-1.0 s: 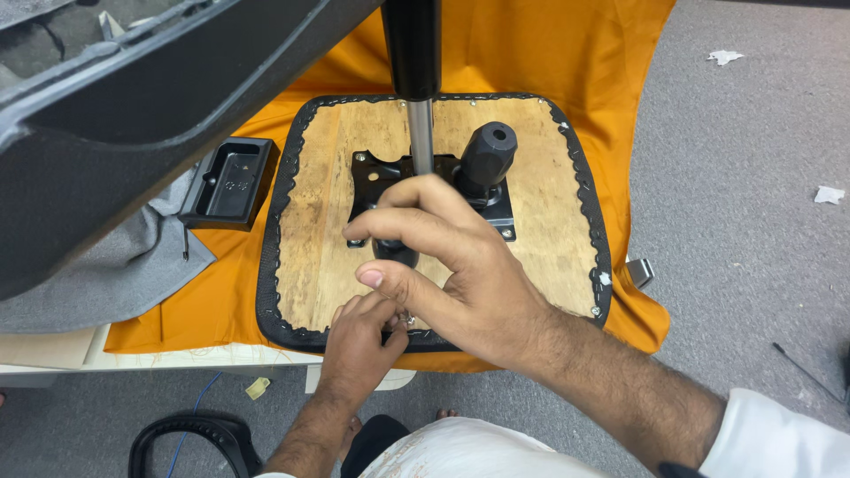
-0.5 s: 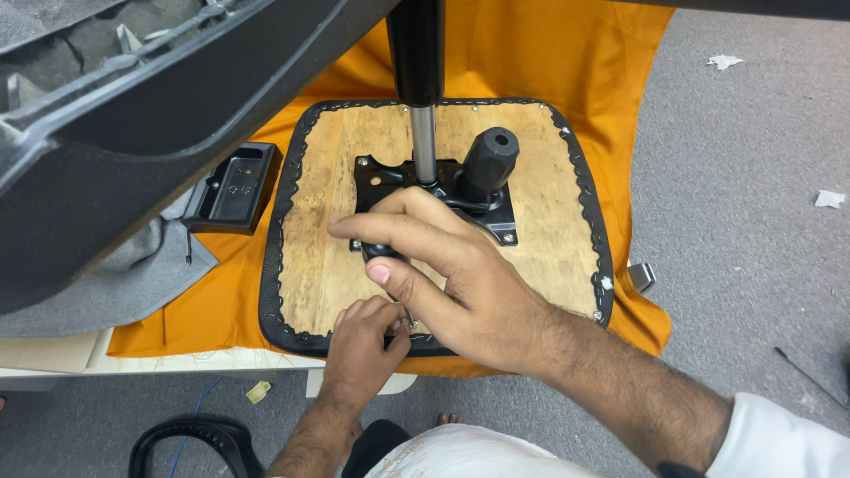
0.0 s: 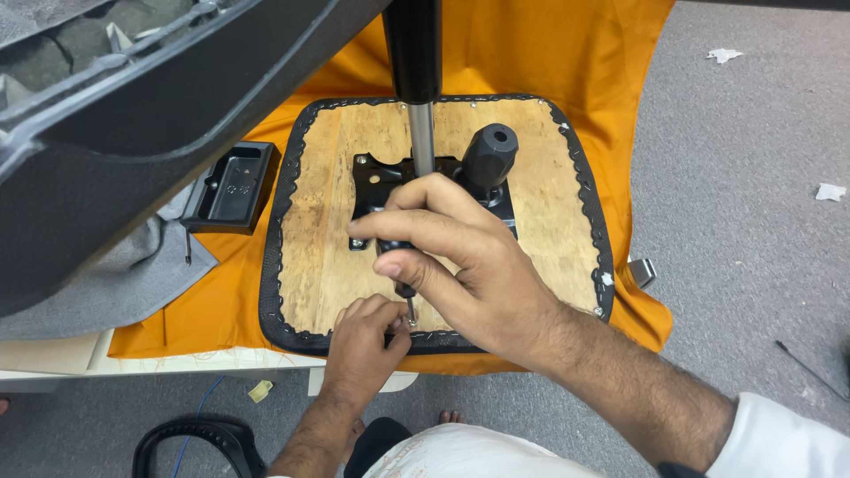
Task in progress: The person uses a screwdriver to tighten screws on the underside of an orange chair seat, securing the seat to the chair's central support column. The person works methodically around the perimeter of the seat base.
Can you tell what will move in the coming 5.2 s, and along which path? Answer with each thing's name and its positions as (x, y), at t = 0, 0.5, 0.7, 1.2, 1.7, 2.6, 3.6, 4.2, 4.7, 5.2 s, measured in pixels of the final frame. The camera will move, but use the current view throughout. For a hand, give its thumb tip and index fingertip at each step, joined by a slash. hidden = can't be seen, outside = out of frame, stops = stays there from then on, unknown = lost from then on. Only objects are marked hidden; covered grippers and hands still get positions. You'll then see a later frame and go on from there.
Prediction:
right hand: (380, 260)/(355, 230) (365, 292)/(341, 263) (385, 259)/(349, 240) (379, 268)/(339, 251) (386, 276)/(356, 242) (380, 269)/(338, 228) (371, 278)/(342, 247) (379, 277)/(350, 223) (390, 267)/(355, 221) (395, 252)/(364, 214)

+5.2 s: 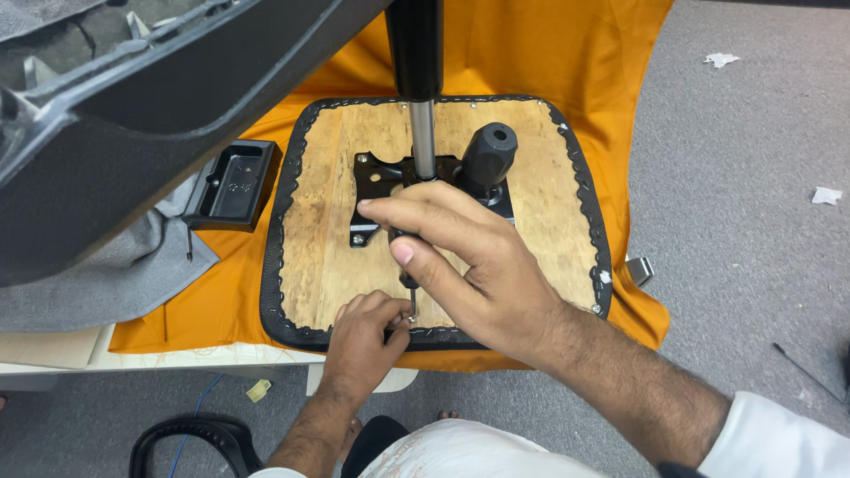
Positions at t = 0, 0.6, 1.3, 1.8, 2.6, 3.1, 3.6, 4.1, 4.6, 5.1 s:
black-handled screwdriver: (405, 263) (390, 273) (394, 273) (398, 275) (395, 270) (392, 277) (390, 273) (393, 274) stops
right hand: (398, 246)/(367, 208) (382, 256)/(347, 221) (384, 250)/(351, 225) (379, 267)/(348, 228) (392, 263)/(355, 216) (373, 291)/(352, 249) (397, 264)/(358, 231) (379, 272)/(349, 235) (385, 264)/(347, 227) (392, 262)/(359, 223)

